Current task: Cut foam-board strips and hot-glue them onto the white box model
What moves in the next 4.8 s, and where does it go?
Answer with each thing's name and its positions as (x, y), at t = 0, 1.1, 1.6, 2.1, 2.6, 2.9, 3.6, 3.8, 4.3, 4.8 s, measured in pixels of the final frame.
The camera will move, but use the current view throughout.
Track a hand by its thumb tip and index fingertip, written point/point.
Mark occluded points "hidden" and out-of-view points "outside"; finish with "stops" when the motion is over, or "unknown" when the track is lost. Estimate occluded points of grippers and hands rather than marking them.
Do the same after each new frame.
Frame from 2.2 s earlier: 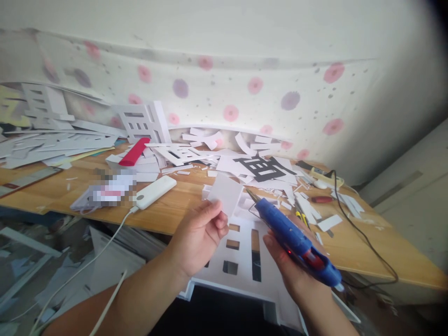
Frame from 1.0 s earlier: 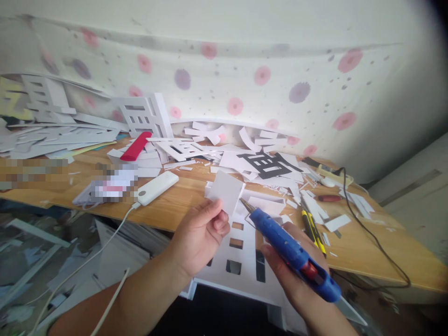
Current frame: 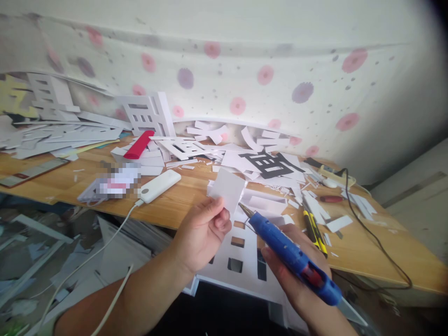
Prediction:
blue hot glue gun: (291, 255) (349, 247) (391, 247) (422, 247) stops
small white foam-board piece: (228, 189) (229, 189) (239, 191) (246, 192) (243, 194) (242, 188) (241, 199) (242, 198) stops
white foam-board box model: (242, 252) (242, 252) (242, 252) (242, 252) (240, 247) (247, 235) (244, 238) (245, 237) stops
right hand: (267, 249)/(267, 249) (323, 242)/(327, 239) unknown

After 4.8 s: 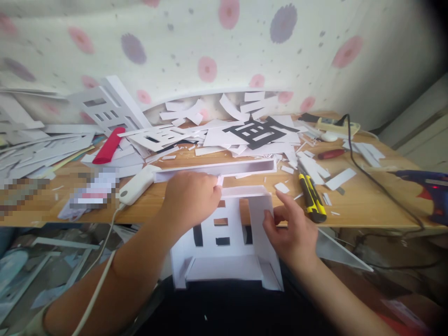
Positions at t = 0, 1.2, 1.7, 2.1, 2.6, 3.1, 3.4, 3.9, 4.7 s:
blue hot glue gun: (431, 186) (431, 186) (431, 186) outside (308, 221) (271, 232) (273, 232) (285, 228) (291, 246)
small white foam-board piece: (219, 182) (224, 178) (217, 178) (217, 183) (217, 193) (220, 200) (219, 201) (215, 204) (206, 199)
white foam-board box model: (224, 224) (226, 224) (222, 212) (219, 220) (214, 234) stops
right hand: (272, 210)/(278, 191) (271, 212)/(275, 192) outside (433, 173)/(441, 179) (286, 228)/(285, 207) (267, 239)/(260, 220) (268, 237)/(264, 223) (274, 228)/(274, 221) (278, 246)/(273, 227)

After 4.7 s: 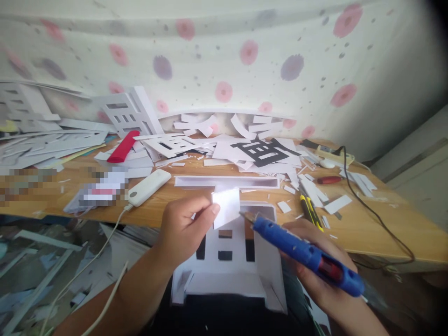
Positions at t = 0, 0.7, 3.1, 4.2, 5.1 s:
blue hot glue gun: (305, 254) (279, 267) (390, 203) stops
small white foam-board piece: (226, 207) (228, 207) (220, 190) (229, 192) (231, 193)
white foam-board box model: (225, 243) (225, 243) (225, 243) (232, 236) (234, 236)
left hand: (214, 204)/(205, 230) (215, 205)/(206, 232) (214, 189)/(197, 197) (223, 191)/(211, 202) (224, 192)/(214, 205)
right hand: (287, 258)/(285, 239) (273, 271)/(268, 253) unknown

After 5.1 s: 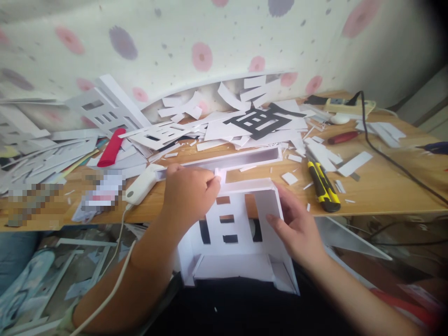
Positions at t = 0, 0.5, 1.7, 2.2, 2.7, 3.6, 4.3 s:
left hand: (213, 177)/(201, 193) (216, 176)/(205, 194) (210, 181)/(207, 198) (203, 184)/(205, 185) (197, 191)/(205, 181) (207, 190)/(204, 189) (206, 182)/(203, 184)

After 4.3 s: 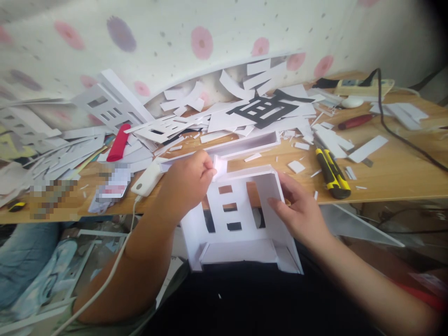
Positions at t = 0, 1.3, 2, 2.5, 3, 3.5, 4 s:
left hand: (210, 171)/(208, 173) (216, 171)/(217, 170) (219, 172)/(222, 169) (213, 171)/(220, 179) (169, 181)/(170, 174) (196, 213)/(198, 195) (197, 219)/(190, 193)
right hand: (269, 197)/(267, 173) (271, 200)/(271, 174) (271, 200)/(272, 174) (271, 200)/(271, 176) (277, 193)/(276, 173) (285, 186)/(285, 164) (262, 182)/(256, 162)

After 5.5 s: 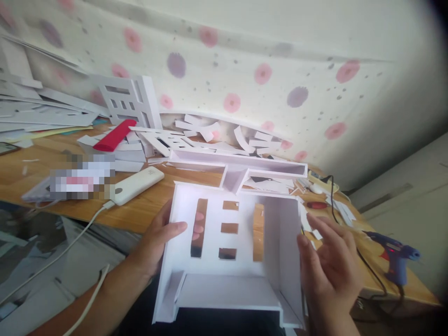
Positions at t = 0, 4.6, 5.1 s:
small white foam-board piece: (225, 178) (218, 205) (222, 204)
white foam-board box model: (231, 238) (216, 256) (215, 254)
left hand: (192, 224)/(192, 208) (233, 186)/(227, 194) (233, 193)/(227, 194)

